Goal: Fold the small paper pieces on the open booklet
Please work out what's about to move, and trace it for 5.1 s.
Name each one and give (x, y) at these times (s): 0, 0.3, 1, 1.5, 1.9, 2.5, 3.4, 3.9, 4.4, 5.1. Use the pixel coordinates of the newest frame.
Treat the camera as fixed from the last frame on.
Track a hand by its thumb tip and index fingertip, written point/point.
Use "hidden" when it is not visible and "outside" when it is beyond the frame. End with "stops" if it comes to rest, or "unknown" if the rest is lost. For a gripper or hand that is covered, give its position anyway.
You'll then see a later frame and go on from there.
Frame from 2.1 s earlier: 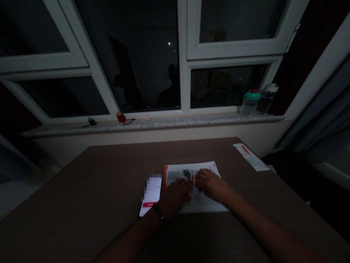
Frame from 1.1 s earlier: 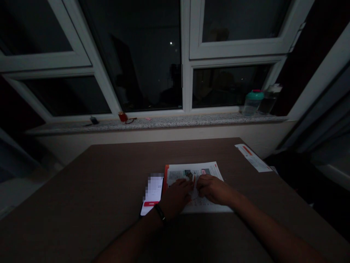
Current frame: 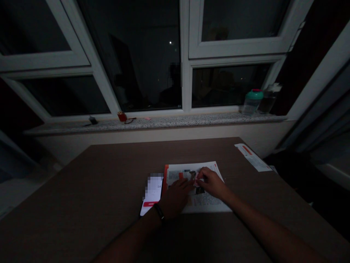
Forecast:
right hand: (198, 180)/(201, 181) (196, 182)/(201, 184) (196, 190)/(201, 190) (197, 187)/(202, 188) (198, 183)/(200, 186) (198, 189)/(200, 192) (201, 178)/(202, 181) (200, 178)/(202, 180) (199, 178)/(202, 180) (198, 184)/(199, 184)

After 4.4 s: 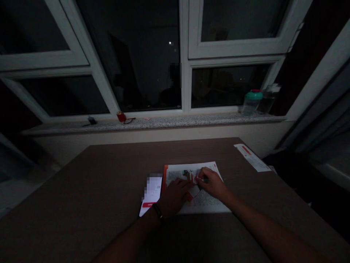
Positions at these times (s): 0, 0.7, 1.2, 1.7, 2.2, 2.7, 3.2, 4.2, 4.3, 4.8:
small folded printed paper with orange stripe: (192, 186) (191, 187) (190, 186) (189, 184) (191, 180) (189, 177) stops
left hand: (188, 194)/(196, 185) (187, 195)/(192, 182) (187, 196)/(192, 190) (188, 197)/(194, 187) (185, 195)/(195, 185) (189, 201)/(196, 182) (191, 201)/(195, 185) (193, 202)/(196, 188) (194, 201)/(197, 187) (194, 194)/(198, 182)
right hand: (199, 179)/(201, 180) (198, 185)/(198, 184) (198, 188)/(198, 186) (200, 188)/(199, 187) (200, 179)/(202, 182) (197, 186)/(195, 187) (197, 184)/(196, 186) (199, 178)/(198, 181) stops

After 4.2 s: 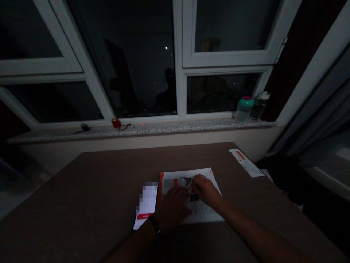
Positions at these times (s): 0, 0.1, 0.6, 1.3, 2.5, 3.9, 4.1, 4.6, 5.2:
left hand: (189, 211)/(193, 197) (191, 211)/(194, 196) (191, 203)/(195, 190) (188, 202)/(195, 193) (188, 202)/(195, 193) (187, 203)/(193, 189) (187, 203)/(193, 188) (187, 203)/(194, 189) (188, 203)/(195, 192)
right hand: (195, 186)/(194, 189) (195, 187)/(193, 189) (194, 184)/(194, 187) (196, 181)/(196, 183) (198, 179)/(198, 183) (195, 190)/(194, 192) (196, 188)/(195, 190) (195, 190)/(195, 192) (196, 184)/(197, 187)

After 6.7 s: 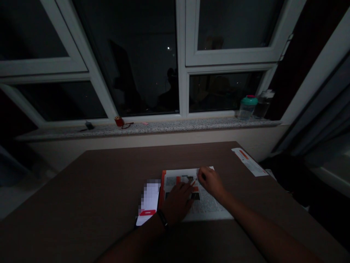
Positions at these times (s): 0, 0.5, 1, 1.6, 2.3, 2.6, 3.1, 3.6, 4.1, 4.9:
small folded printed paper with orange stripe: (189, 184) (180, 181) (185, 180) stops
left hand: (192, 199)/(197, 189) (192, 199)/(193, 185) (190, 199)/(192, 191) (189, 193)/(192, 195) (191, 197)/(196, 187) (191, 198)/(196, 189) (190, 197)/(193, 186) (190, 200)/(193, 186) (190, 199)/(194, 186) (190, 201)/(195, 194)
right hand: (200, 174)/(200, 177) (203, 178)/(202, 178) (200, 187)/(194, 180) (197, 192)/(193, 191) (195, 184)/(192, 179) (196, 183)/(194, 178) (194, 187)/(188, 181) stops

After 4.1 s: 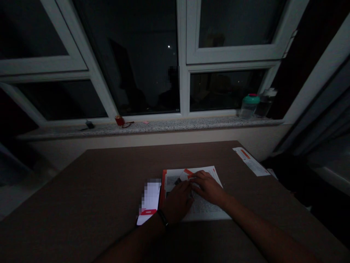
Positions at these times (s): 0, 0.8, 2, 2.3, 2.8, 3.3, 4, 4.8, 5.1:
left hand: (191, 199)/(195, 186) (191, 200)/(196, 193) (198, 216)/(198, 197) (198, 217)/(198, 196) (197, 210)/(197, 191) (196, 206)/(197, 190) stops
right hand: (193, 187)/(188, 182) (196, 187)/(190, 180) (195, 189)/(189, 179) (194, 190)/(189, 180) (196, 193)/(189, 178) (196, 194)/(189, 179) (196, 190)/(190, 179) (196, 191)/(189, 179) (199, 194)/(189, 179)

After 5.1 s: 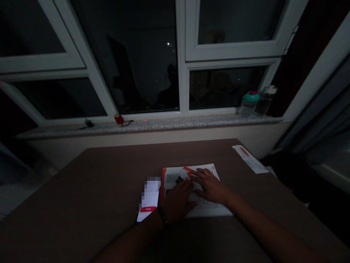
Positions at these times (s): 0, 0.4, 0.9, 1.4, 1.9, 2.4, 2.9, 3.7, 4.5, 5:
left hand: (196, 204)/(196, 187) (196, 205)/(196, 186) (196, 207)/(196, 187) (190, 197)/(193, 190) (189, 196)/(194, 188) (190, 196)/(194, 188) (189, 196)/(194, 188) (190, 197)/(192, 193) (191, 197)/(192, 194) (190, 197)/(195, 186)
right hand: (198, 192)/(189, 177) (198, 191)/(189, 177) (197, 191)/(189, 177) (193, 188)/(187, 178) (195, 196)/(187, 177) (205, 179)/(201, 176) (201, 179)/(201, 179) (195, 187)/(198, 188) (195, 182)/(197, 183) (195, 182)/(197, 183)

